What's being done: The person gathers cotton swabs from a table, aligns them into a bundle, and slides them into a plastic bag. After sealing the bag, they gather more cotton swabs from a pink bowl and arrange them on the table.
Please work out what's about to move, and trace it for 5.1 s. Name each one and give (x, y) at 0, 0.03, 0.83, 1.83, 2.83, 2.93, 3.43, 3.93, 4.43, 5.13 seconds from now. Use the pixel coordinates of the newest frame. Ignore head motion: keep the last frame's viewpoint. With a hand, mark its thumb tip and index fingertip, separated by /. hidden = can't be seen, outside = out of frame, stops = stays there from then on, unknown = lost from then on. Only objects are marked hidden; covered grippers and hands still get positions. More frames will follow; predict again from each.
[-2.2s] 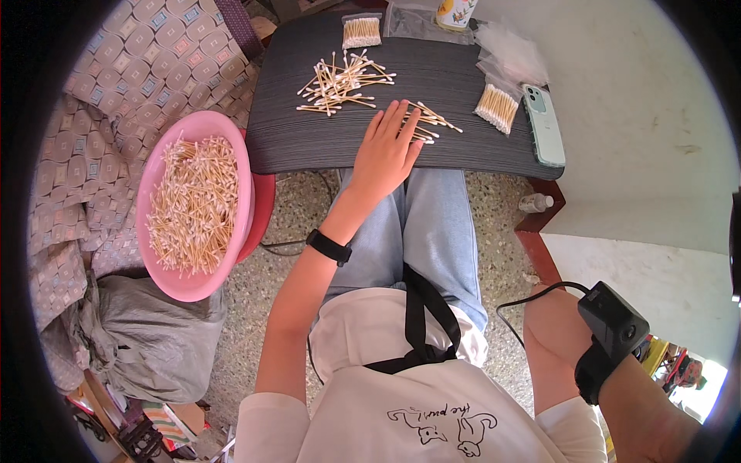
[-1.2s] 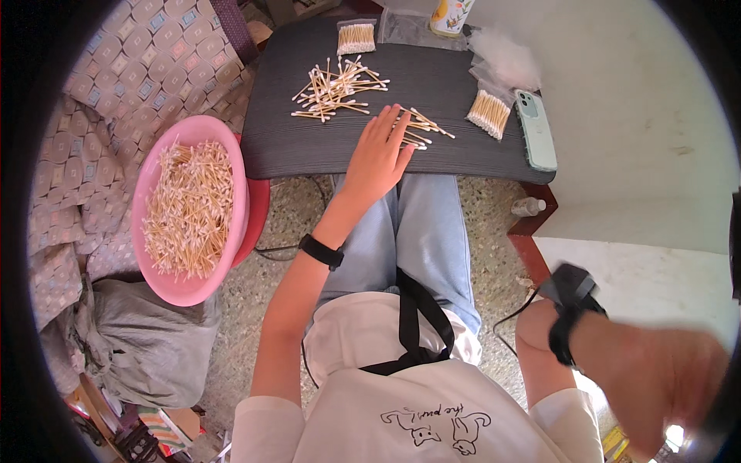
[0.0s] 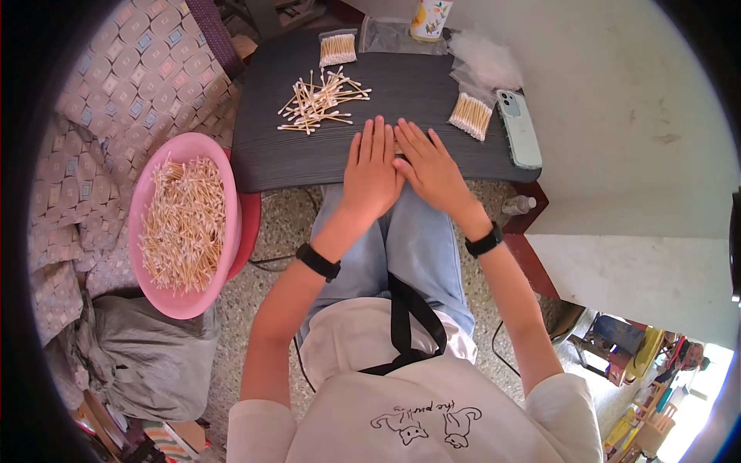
small bunch of cotton swabs: (398, 152) (398, 149) (393, 143) (387, 145) (388, 138) (390, 137) (390, 136) (393, 138) (394, 142) (393, 153)
left hand: (398, 160)/(388, 125) (398, 158)/(388, 123) (390, 152)/(382, 118) (351, 111)/(355, 93) (387, 153)/(371, 122) (387, 134)/(369, 107) (375, 113)/(368, 98) (385, 139)/(382, 112) (385, 153)/(384, 126) (379, 157)/(381, 143)
right hand: (394, 162)/(399, 129) (394, 161)/(400, 128) (393, 147)/(397, 118) (383, 153)/(396, 106) (396, 152)/(396, 119) (398, 133)/(406, 102) (401, 118)/(406, 96) (405, 134)/(401, 114) (403, 149)/(399, 124) (406, 159)/(402, 142)

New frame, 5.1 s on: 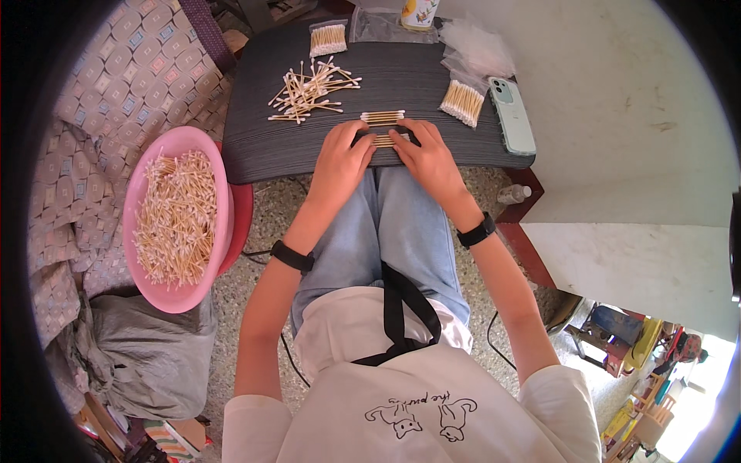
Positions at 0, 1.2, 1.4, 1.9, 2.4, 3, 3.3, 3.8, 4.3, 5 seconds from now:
small bunch of cotton swabs: (383, 141) (385, 140) (387, 140) (398, 173) (397, 182) (404, 176) (458, 92) (432, 122) (452, 132) (453, 145)
clear zip bag of cotton swabs: (464, 101) (464, 101) (464, 101) (464, 101) (464, 101) (464, 101) (462, 101) (430, 144) (436, 144) (411, 152)
left hand: (370, 146)/(371, 131) (370, 144)/(372, 135) (372, 144)/(375, 134) (384, 184)/(398, 163) (389, 183)/(395, 182) (394, 190)/(401, 180) (389, 179)/(398, 164) (422, 175)/(429, 145) (440, 162)/(439, 143) (434, 159)/(431, 157)
right hand: (397, 147)/(393, 130) (402, 146)/(399, 141) (401, 147)/(399, 141) (404, 175)/(397, 178) (408, 192)/(410, 184) (415, 184)/(417, 179) (466, 95)/(468, 95) (441, 134)/(443, 134) (455, 143)/(450, 143) (455, 155)/(439, 157)

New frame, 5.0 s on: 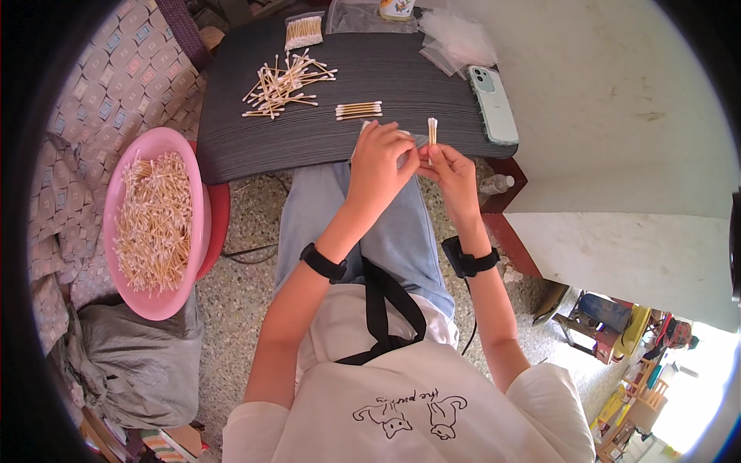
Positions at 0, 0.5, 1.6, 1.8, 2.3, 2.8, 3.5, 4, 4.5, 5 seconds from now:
small bunch of cotton swabs: (432, 135) (422, 147) (410, 147) (410, 146) (413, 149) (411, 150) (412, 149) (408, 146) (405, 146) hidden
left hand: (413, 151)/(410, 148) (407, 142)/(402, 140) (391, 158)/(393, 131) (393, 159)/(397, 130) stops
right hand: (434, 146)/(418, 148) (429, 158)/(424, 157) (423, 158)/(423, 153) (416, 154)/(415, 149) (431, 149)/(425, 148) (427, 156)/(425, 149) (429, 145)/(424, 143) (435, 146)/(424, 140) (435, 150)/(426, 139) (422, 154)/(419, 135)

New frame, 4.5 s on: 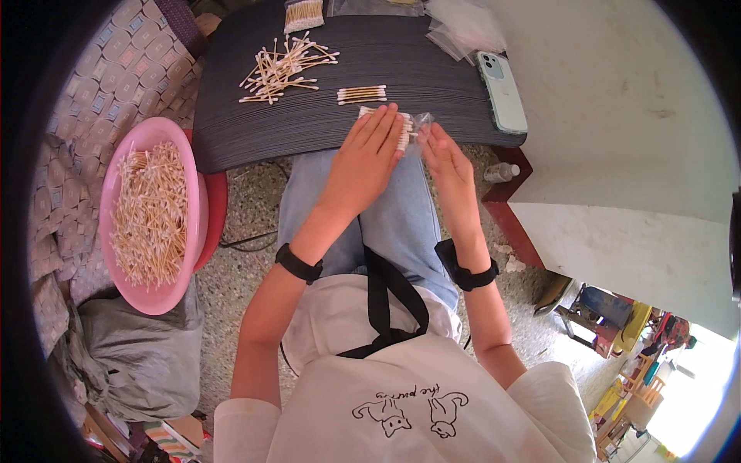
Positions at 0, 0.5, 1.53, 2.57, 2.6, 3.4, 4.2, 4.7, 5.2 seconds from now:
small bunch of cotton swabs: (361, 94) (361, 94) (361, 94) (359, 90) (359, 90) (408, 143) (382, 130) (376, 130) (375, 132)
clear zip bag of cotton swabs: (398, 130) (397, 129) (387, 126) (378, 130) (378, 130) (347, 114) (343, 113) stops
left hand: (397, 152)/(401, 115) (397, 151)/(402, 116) (390, 149)/(391, 113) (378, 149)/(381, 113) (378, 149)/(381, 112) (378, 143)/(374, 122) (370, 130)/(364, 126) (358, 125)/(350, 119) (356, 131)/(359, 123)
right hand: (441, 137)/(432, 125) (428, 140)/(424, 121) (420, 102)/(420, 82) (380, 98)/(376, 91) (382, 98)/(376, 91) (415, 149)/(408, 149) (396, 138)/(381, 141) (388, 136)/(376, 140) (387, 137)/(373, 138)

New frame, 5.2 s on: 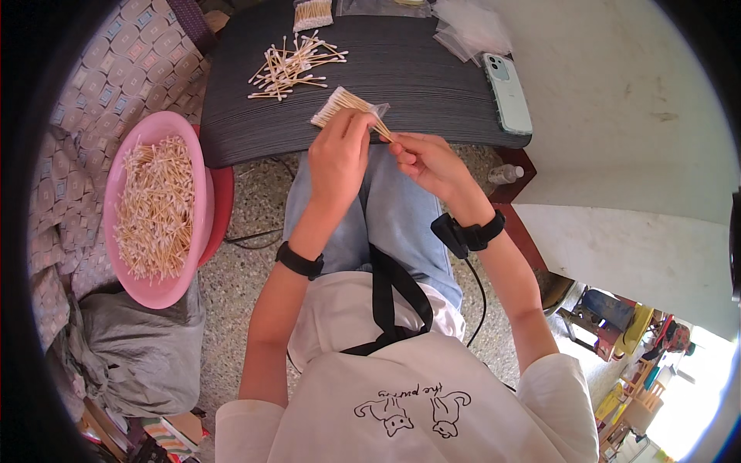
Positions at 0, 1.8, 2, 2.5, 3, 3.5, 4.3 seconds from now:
small bunch of cotton swabs: (383, 131) (371, 118) stops
clear zip bag of cotton swabs: (346, 111) (358, 126) (357, 126) (358, 126) stops
left hand: (363, 129)/(367, 122) (353, 126)/(351, 100) (351, 126)/(350, 99) (352, 127)/(349, 100) (351, 128)/(352, 103) (352, 128)/(358, 105) (360, 139)/(358, 108)
right hand: (394, 136)/(380, 137) (386, 115)/(382, 119) (377, 119)/(377, 123) (383, 113)/(383, 113) (385, 115)/(382, 114) (388, 111)/(386, 110) (386, 120)/(381, 113)

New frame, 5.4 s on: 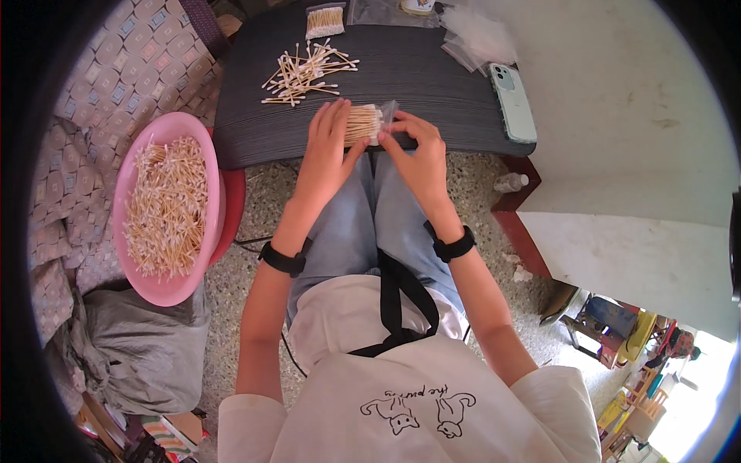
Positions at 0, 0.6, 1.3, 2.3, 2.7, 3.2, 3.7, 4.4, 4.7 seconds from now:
clear zip bag of cotton swabs: (365, 123) (373, 112) (376, 125) (381, 127) (381, 128) (380, 130) (380, 131) (378, 133) (382, 137)
left hand: (364, 138)/(349, 99) (379, 116)/(375, 102) (365, 108)/(375, 103) (376, 111)/(384, 108) (372, 108)/(384, 112) (377, 104)/(378, 112) (382, 125)/(380, 110) (351, 97)/(372, 96) (364, 106)/(368, 101)
right hand: (388, 135)/(397, 118) (380, 112)/(381, 93) (377, 112)/(375, 99) (387, 112)/(377, 102) (390, 106)/(376, 100) (401, 102)/(394, 115) (389, 123)/(387, 118) (407, 105)/(404, 99) (412, 112)/(408, 105)

